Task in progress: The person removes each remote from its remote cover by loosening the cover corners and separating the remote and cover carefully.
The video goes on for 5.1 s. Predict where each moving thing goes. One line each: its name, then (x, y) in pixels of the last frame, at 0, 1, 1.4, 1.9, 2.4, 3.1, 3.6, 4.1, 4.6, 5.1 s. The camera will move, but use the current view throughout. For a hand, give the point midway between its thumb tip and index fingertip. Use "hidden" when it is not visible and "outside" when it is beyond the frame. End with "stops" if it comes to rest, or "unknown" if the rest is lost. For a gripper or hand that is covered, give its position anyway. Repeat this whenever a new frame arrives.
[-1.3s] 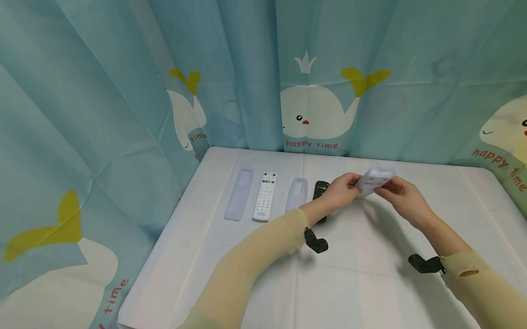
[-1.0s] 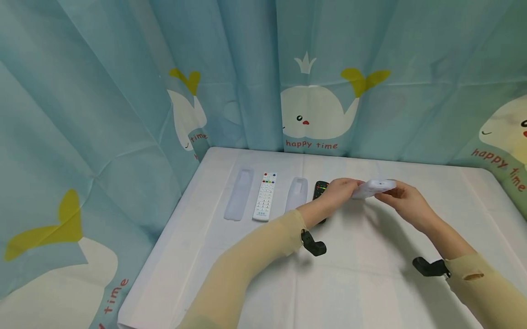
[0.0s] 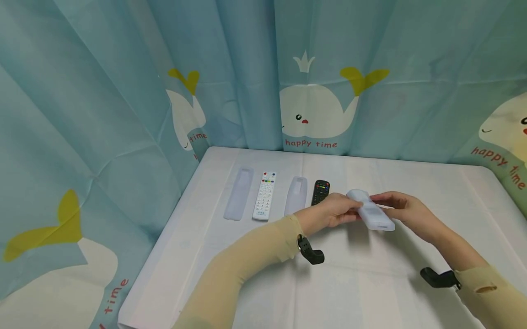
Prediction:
white remote with QR code: (370, 210) (366, 217) (364, 217) (363, 205) (363, 198) (367, 190) stops
translucent silicone remote cover: (371, 211) (366, 219) (365, 219) (363, 208) (362, 201) (365, 195) stops
left hand: (363, 205) (361, 210) (359, 207) (358, 196) (358, 189) (361, 183) (364, 181) stops
right hand: (376, 204) (371, 212) (370, 211) (370, 201) (370, 194) (374, 187) (374, 189) (385, 170) (385, 166) (385, 166)

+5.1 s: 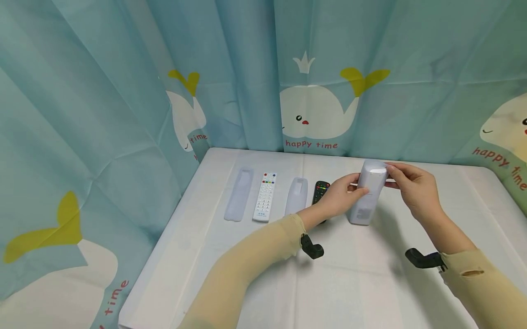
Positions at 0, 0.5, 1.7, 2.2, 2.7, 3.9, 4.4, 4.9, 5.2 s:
left hand: (369, 182) (370, 184) (370, 184) (370, 184) (370, 184) (365, 166) (364, 166) (360, 168) (358, 171)
right hand: (386, 166) (383, 170) (377, 175) (384, 177) (380, 178) stops

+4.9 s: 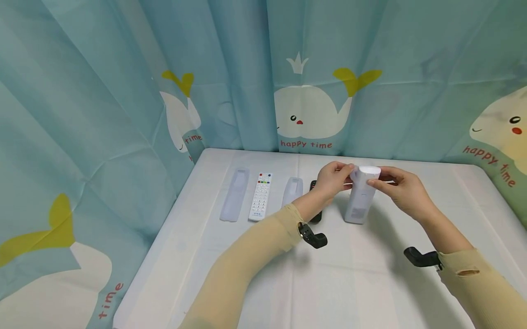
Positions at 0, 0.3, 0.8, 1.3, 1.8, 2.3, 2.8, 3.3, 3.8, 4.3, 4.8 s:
white remote with QR code: (362, 195) (362, 195) (362, 194) (361, 192) (362, 192) (367, 183) (363, 182) (364, 182) (364, 191) stops
translucent silicone remote cover: (361, 199) (360, 200) (358, 203) (358, 203) (359, 203) (359, 213) (361, 215) (362, 216) (358, 207) stops
left hand: (354, 167) (352, 170) (348, 189) (347, 185) (357, 182) (374, 188) (374, 197) (374, 200) (356, 190) (351, 188) (348, 198)

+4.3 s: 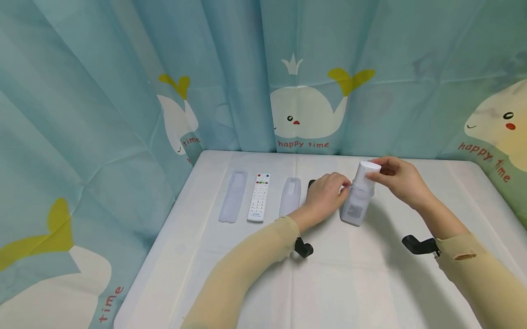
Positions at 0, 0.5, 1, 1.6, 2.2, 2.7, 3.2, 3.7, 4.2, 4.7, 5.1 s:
white remote with QR code: (361, 190) (361, 191) (361, 191) (364, 188) (363, 184) (362, 187) (358, 191) (359, 191) (357, 188) (362, 178) (358, 180)
translucent silicone remote cover: (356, 206) (356, 207) (356, 209) (358, 211) (359, 219) (359, 220) (353, 211) (354, 211) (353, 208) (352, 197) (351, 201)
left hand: (348, 187) (345, 197) (343, 203) (358, 199) (368, 206) (365, 210) (345, 199) (341, 207) (343, 202) (341, 198) (348, 199)
right hand: (369, 170) (371, 171) (371, 171) (371, 170) (368, 169) (367, 169) (368, 170) (367, 170) (365, 168) (373, 160) (368, 161)

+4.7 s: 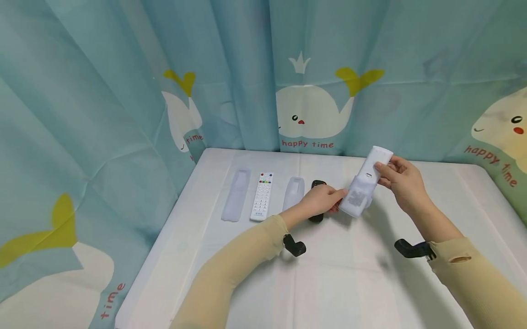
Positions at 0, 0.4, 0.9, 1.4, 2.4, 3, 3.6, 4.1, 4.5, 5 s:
translucent silicone remote cover: (357, 198) (356, 202) (358, 206) (359, 208) (360, 208) (361, 212) (358, 219) stops
left hand: (345, 199) (353, 200) (353, 211) (352, 210) (356, 213) (358, 213) (357, 217) (355, 214) (356, 210) (356, 216)
right hand: (379, 161) (374, 163) (373, 165) (376, 163) (375, 162) (373, 164) (369, 167) stops

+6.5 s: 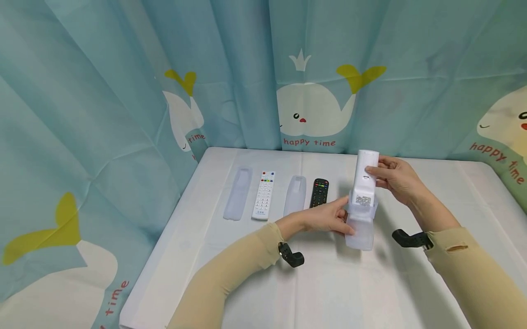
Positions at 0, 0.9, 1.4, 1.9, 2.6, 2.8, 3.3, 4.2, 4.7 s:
translucent silicone remote cover: (361, 224) (357, 221) (357, 224) (359, 226) (358, 227) (357, 229) (356, 228) (352, 223) (351, 230)
left hand: (358, 217) (356, 209) (357, 210) (357, 212) (355, 211) (355, 212) (355, 211) (356, 206) (358, 203)
right hand: (368, 163) (370, 162) (370, 161) (371, 161) (371, 160) (369, 161) (369, 160) (376, 155) (378, 156)

